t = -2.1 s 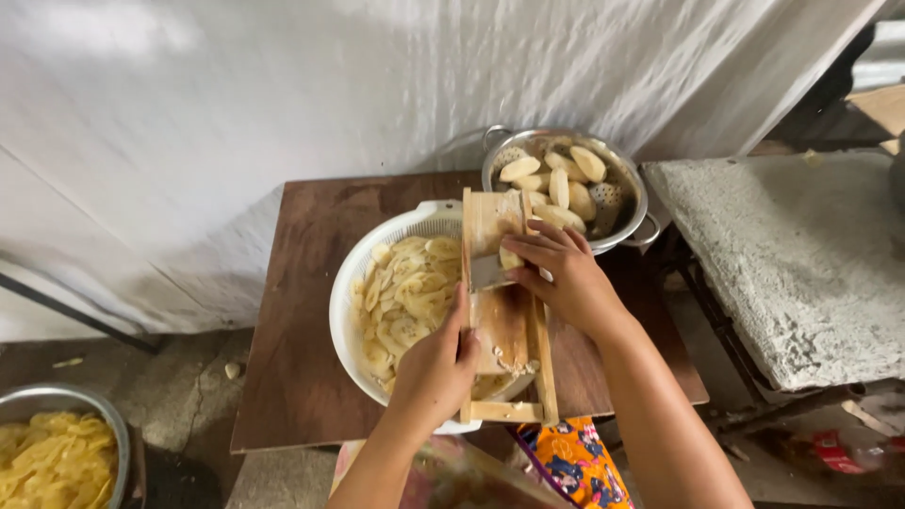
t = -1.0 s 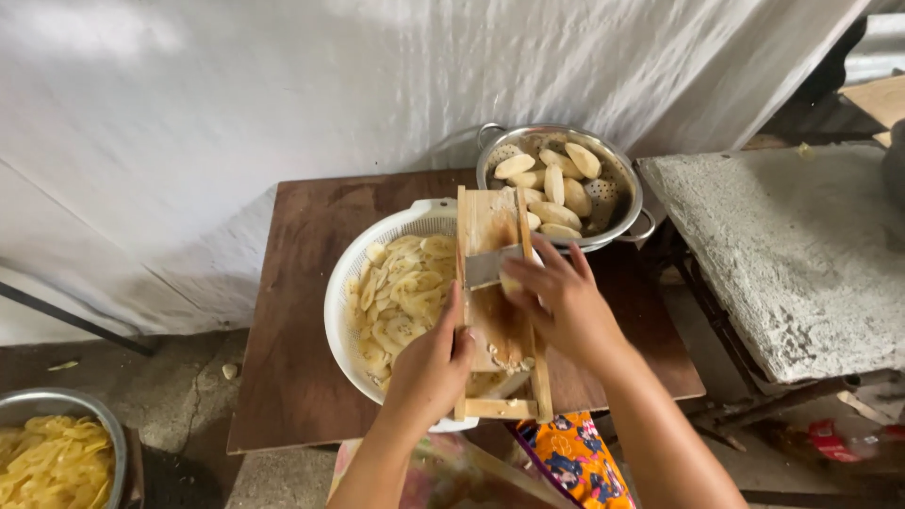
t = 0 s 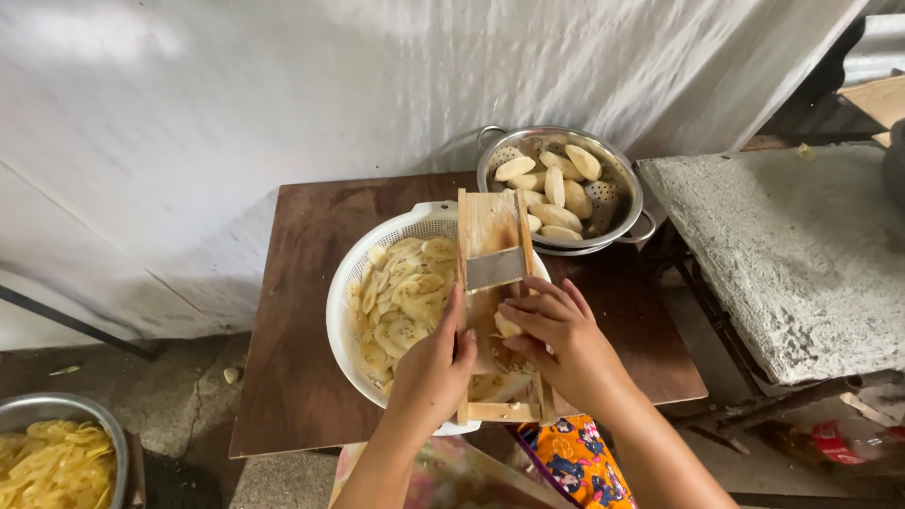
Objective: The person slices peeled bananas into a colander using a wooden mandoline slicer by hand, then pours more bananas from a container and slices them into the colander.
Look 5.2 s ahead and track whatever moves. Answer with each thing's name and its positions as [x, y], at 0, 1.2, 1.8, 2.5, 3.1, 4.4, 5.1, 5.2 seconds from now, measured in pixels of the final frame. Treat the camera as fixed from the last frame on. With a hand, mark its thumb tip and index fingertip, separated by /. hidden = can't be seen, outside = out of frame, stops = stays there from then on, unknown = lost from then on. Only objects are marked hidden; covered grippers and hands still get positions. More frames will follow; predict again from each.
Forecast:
short peeled banana piece: [508, 324] [509, 302] [509, 288] [515, 270] [517, 296] [509, 271] [519, 270] [512, 259]
right hand: [515, 334]/[506, 303] [519, 308]/[513, 284] [512, 299]/[508, 281] [520, 281]/[512, 264] [524, 309]/[515, 287] [510, 280]/[513, 258] [518, 279]/[519, 262] [516, 264]/[516, 247]

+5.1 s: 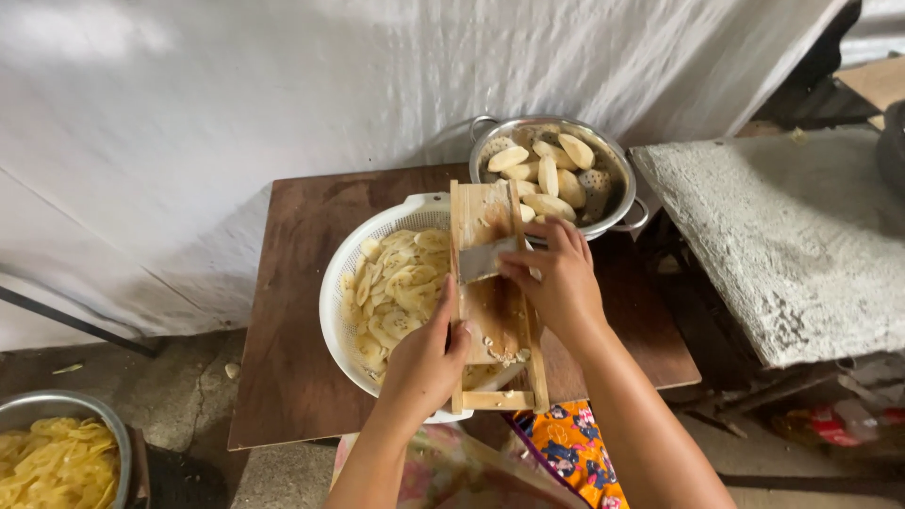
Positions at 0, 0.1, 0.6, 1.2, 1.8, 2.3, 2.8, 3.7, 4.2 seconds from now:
short peeled banana piece: [505, 263] [498, 252] [492, 283] [503, 291] [492, 266] [499, 264] [500, 285] hidden hidden
right hand: [505, 272]/[505, 255] [502, 257]/[502, 240] [497, 293]/[494, 275] [510, 297]/[510, 282] [493, 269]/[496, 254] [501, 265]/[503, 258] [503, 287]/[507, 274] [464, 172]/[463, 166] [549, 183]/[549, 183]

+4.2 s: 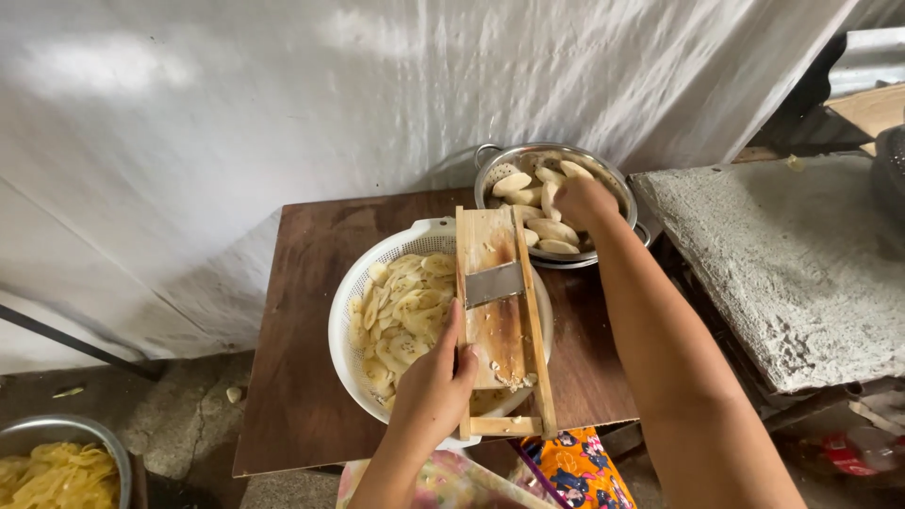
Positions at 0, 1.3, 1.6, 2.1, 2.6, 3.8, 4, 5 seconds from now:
peeled banana: [559, 247] [531, 348] [515, 256] [509, 263] [512, 261] [510, 250] [521, 344] [512, 277]
right hand: [556, 200]/[556, 200] [524, 362]/[533, 328] [508, 271]/[518, 242] [502, 272]/[512, 248] [504, 271]/[517, 247] [502, 263]/[511, 245] [514, 347]/[520, 316] [504, 286]/[514, 264]

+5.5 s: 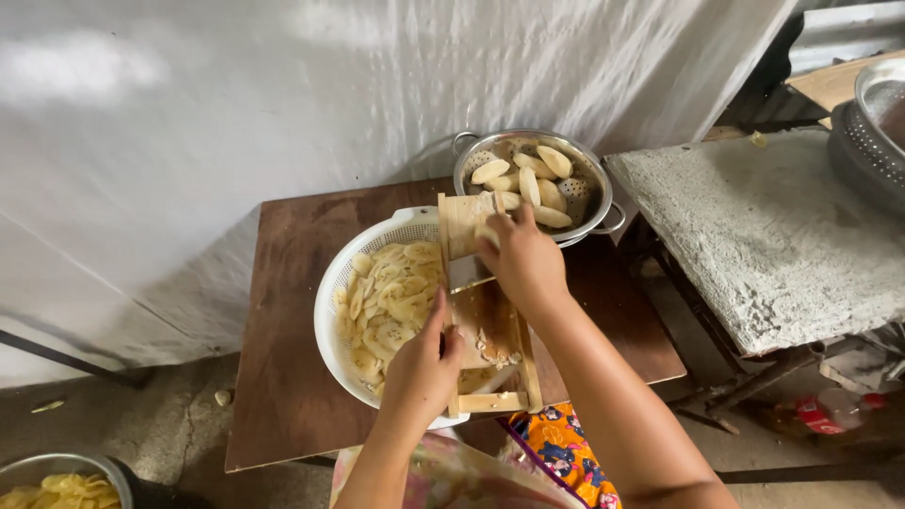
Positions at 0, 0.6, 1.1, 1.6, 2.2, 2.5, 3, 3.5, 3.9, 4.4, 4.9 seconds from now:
peeled banana: [488, 235] [483, 248] [484, 228] [484, 219] [485, 234] [497, 324] [497, 325] [491, 305] [484, 232] [480, 236] [480, 245]
right hand: [482, 245]/[493, 229] [480, 258]/[491, 243] [480, 242]/[487, 225] [477, 227]/[487, 216] [479, 242]/[489, 226] [490, 318]/[495, 295] [492, 327]/[496, 301] [490, 308]/[496, 284] [477, 240]/[490, 232] [476, 242]/[488, 235] [478, 259]/[484, 239]

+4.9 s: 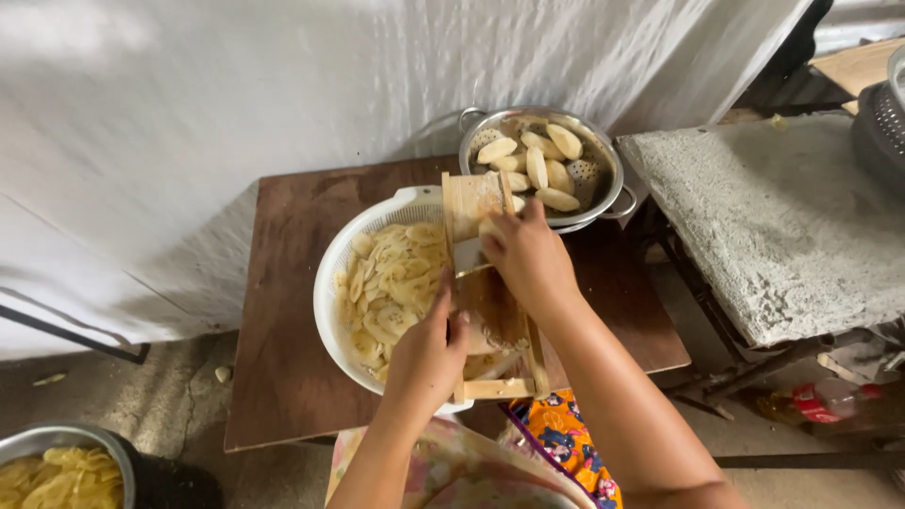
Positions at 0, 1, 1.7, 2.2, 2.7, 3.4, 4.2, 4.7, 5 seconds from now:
wooden mandoline slicer: [491, 283] [490, 286] [434, 275] [417, 279] [432, 282] [408, 265] [427, 276] [469, 303] [482, 287]
peeled banana: [491, 230] [497, 288] [566, 222] [499, 334] [496, 289] [509, 293] [447, 423] [589, 335] [500, 306]
left hand: [463, 322]/[444, 268] [462, 333]/[444, 273] [382, 292]/[399, 269] [381, 301]/[398, 281] [384, 303]/[401, 283] [358, 299]/[368, 267] [389, 308]/[385, 263] [446, 338]/[422, 287] [457, 333]/[430, 277]
right hand: [488, 245]/[494, 224] [500, 301]/[509, 282] [585, 209]/[563, 218] [514, 339]/[511, 310] [488, 293]/[473, 273] [495, 299]/[496, 278] [443, 437]/[437, 394] [591, 339]/[577, 315] [493, 319]/[498, 286]

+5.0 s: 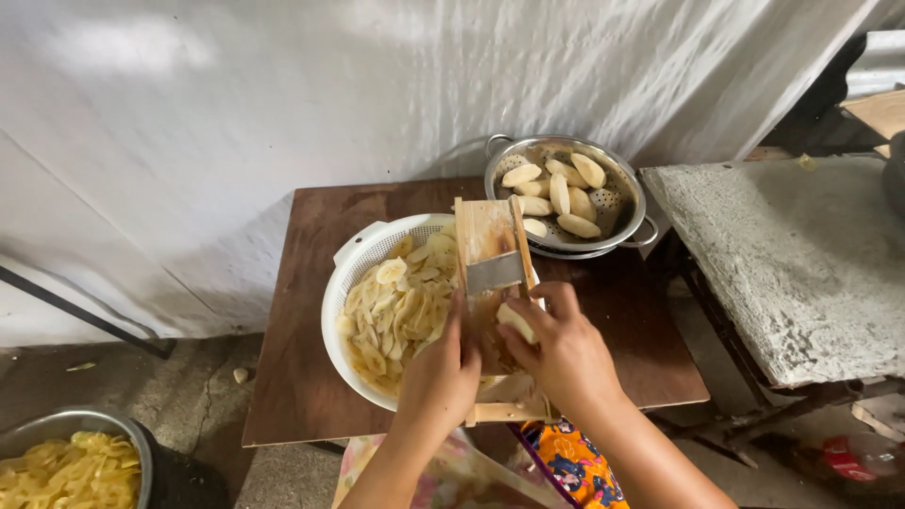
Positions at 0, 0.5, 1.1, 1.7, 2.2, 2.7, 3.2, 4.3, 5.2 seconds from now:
peeled banana: [516, 322] [509, 307] [499, 238] [495, 230] [499, 248] [498, 265] [503, 287] [506, 317] [499, 258]
right hand: [509, 335]/[515, 302] [500, 335]/[518, 288] [503, 258]/[502, 231] [500, 247]/[498, 222] [508, 266]/[503, 240] [512, 281]/[507, 256] [516, 305]/[512, 274] [520, 330]/[515, 300] [511, 270]/[503, 245]

